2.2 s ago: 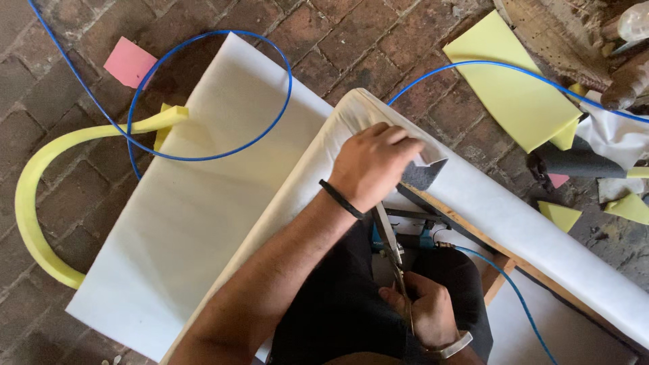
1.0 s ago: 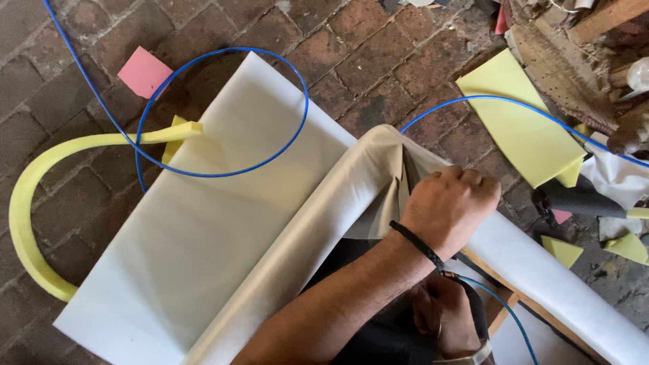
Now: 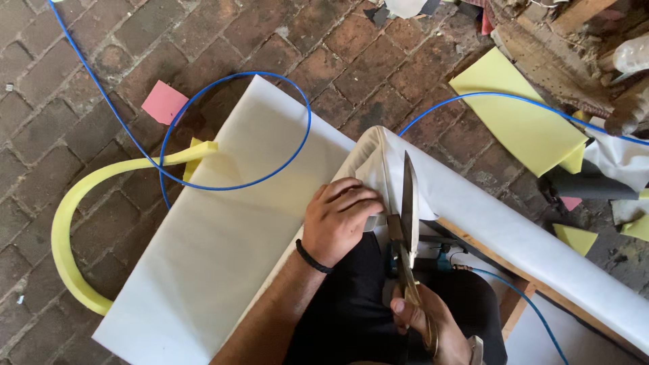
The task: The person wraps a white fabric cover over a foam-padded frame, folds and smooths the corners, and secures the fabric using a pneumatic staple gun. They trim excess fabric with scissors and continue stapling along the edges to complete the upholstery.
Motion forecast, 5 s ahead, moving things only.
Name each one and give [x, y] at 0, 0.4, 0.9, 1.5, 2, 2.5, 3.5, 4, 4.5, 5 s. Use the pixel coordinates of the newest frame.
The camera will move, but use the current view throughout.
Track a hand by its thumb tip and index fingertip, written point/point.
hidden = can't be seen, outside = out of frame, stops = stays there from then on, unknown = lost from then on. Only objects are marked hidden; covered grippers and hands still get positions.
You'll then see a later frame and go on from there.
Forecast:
large metal scissors: [407, 259] [402, 255] [389, 241] [391, 250] [394, 241] [405, 244] [374, 182] [444, 299] [404, 285] hidden
small dark fabric scrap: hidden hidden hidden hidden hidden [358, 170] [323, 167] [293, 123] stops
white fabric cover with grey backing: [393, 177] [392, 175] [387, 173] [390, 173] [394, 174] [396, 171] [396, 178] [401, 175] [414, 179] [409, 170]
left hand: [368, 206]/[378, 205] [362, 209]/[373, 207] [354, 210]/[366, 205] [356, 208]/[366, 207] [358, 209]/[367, 207] [334, 172]/[330, 169] [297, 168]/[285, 163] [392, 158]/[397, 142] [390, 172]/[389, 127] [382, 179]/[384, 131]
right hand: [397, 296]/[392, 302] [391, 288]/[396, 310] [387, 273]/[389, 303] [379, 283]/[389, 313] [387, 269]/[399, 301] [410, 275]/[413, 304] [371, 220]/[378, 244] [448, 339]/[458, 349] [401, 303]/[410, 301] [381, 228]/[379, 214]

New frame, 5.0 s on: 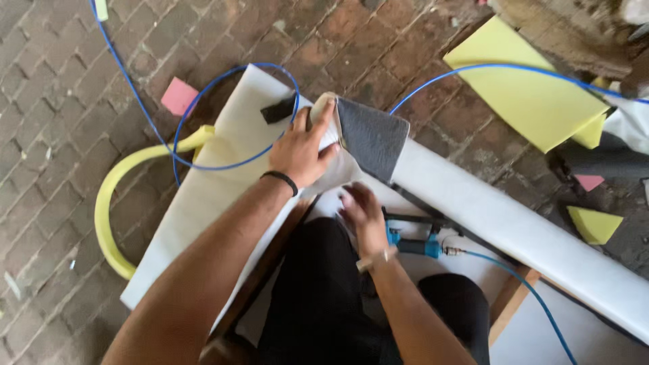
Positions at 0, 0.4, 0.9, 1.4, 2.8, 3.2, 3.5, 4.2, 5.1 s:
large metal scissors: hidden hidden hidden hidden [357, 253] [365, 251] [366, 258] [404, 218] [398, 197]
left hand: [336, 154]/[331, 106] [339, 158]/[327, 100] [340, 156]/[324, 96] [329, 148]/[320, 101] [338, 156]/[326, 96] [329, 140]/[326, 102] [326, 135]/[343, 126] [340, 139]/[337, 137] [344, 138]/[341, 136]
right hand: [352, 208]/[355, 196] [355, 166]/[348, 166] [346, 161]/[339, 161] [340, 149]/[339, 135] [345, 190]/[348, 196] [382, 288]/[388, 286] [375, 285]/[379, 280] [401, 266]/[432, 270] [407, 229]/[445, 236]

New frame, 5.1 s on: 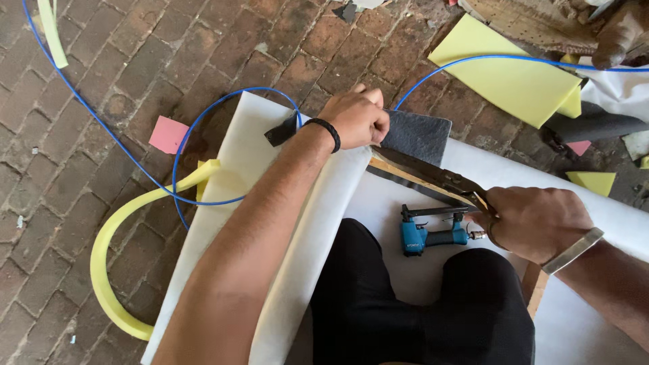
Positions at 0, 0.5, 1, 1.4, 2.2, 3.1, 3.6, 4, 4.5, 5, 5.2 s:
large metal scissors: [451, 188] [411, 262] hidden hidden hidden hidden [404, 253] stops
blue pneumatic staple gun: [432, 232] [432, 232] [432, 232] [432, 232] [432, 232] [432, 232] [426, 230] [406, 209] [378, 198] [381, 202] [378, 217]
white fabric cover with grey backing: [401, 140] [396, 144] [396, 144] [393, 146] [393, 147] [385, 146] [386, 142] [388, 139] [386, 137] [385, 142] [382, 142]
left hand: [376, 140]/[374, 139] [370, 155]/[357, 103] [370, 154]/[360, 99] [371, 157]/[360, 97] [370, 152]/[367, 94] [369, 166]/[346, 106] [365, 160]/[349, 108] [351, 147]/[352, 110] [347, 146]/[349, 112] [356, 188]/[325, 133] [348, 189]/[332, 140]
right hand: [466, 216]/[501, 215] [417, 293]/[425, 299] [377, 185]/[367, 176] [372, 161]/[358, 149] [366, 152]/[352, 136] [346, 148]/[339, 139] [427, 244]/[426, 219] [408, 191]/[395, 196] [383, 181]/[384, 191] [385, 185]/[386, 199] [380, 202]/[371, 211]

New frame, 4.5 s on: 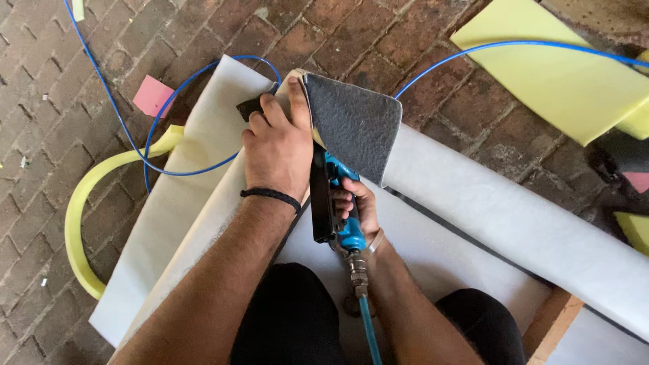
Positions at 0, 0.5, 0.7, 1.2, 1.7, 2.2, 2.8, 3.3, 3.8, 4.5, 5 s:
large metal scissors: [351, 294] [351, 294] [351, 294] [351, 294] [351, 294] [351, 294] [351, 294] [350, 277] [349, 265] [362, 264] [450, 299]
blue pneumatic staple gun: [338, 201] [340, 207] [331, 224] [321, 219] [306, 239] [400, 233] stops
white fabric cover with grey backing: [340, 122] [335, 127] [334, 127] [335, 122] [334, 125] [334, 125] [328, 120] [307, 109] [299, 123] [316, 132] [318, 136]
left hand: [288, 126]/[286, 78] [289, 181]/[251, 102] [284, 182]/[257, 113] [273, 193]/[266, 111] [241, 213]/[227, 153] [250, 199]/[228, 149] [298, 122]/[300, 73] [308, 103]/[319, 92] [276, 163]/[254, 114] [286, 152]/[269, 122] [306, 138]/[286, 138]
right hand: [345, 181]/[345, 194] [349, 187]/[348, 204] [338, 207]/[325, 215] [328, 206]/[318, 215] [308, 219]/[300, 230] [403, 261]/[390, 226] [322, 135]/[365, 79] [273, 121]/[281, 123] [361, 282]/[368, 284] [366, 296]/[373, 291] outside

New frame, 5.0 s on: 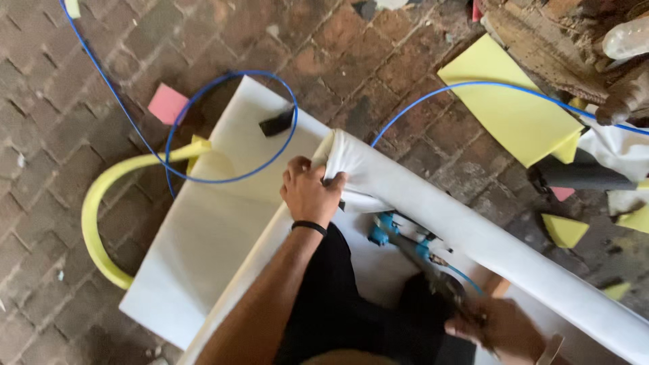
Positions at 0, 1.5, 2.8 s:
large metal scissors: [438, 281] [436, 196] [434, 204]
white fabric cover with grey backing: [355, 172] [349, 160] [349, 160]
left hand: [347, 175]/[330, 172] [352, 193]/[357, 180] [352, 195]/[360, 186]
right hand: [447, 326]/[463, 328] [453, 233]/[481, 224] [447, 241]/[476, 235]

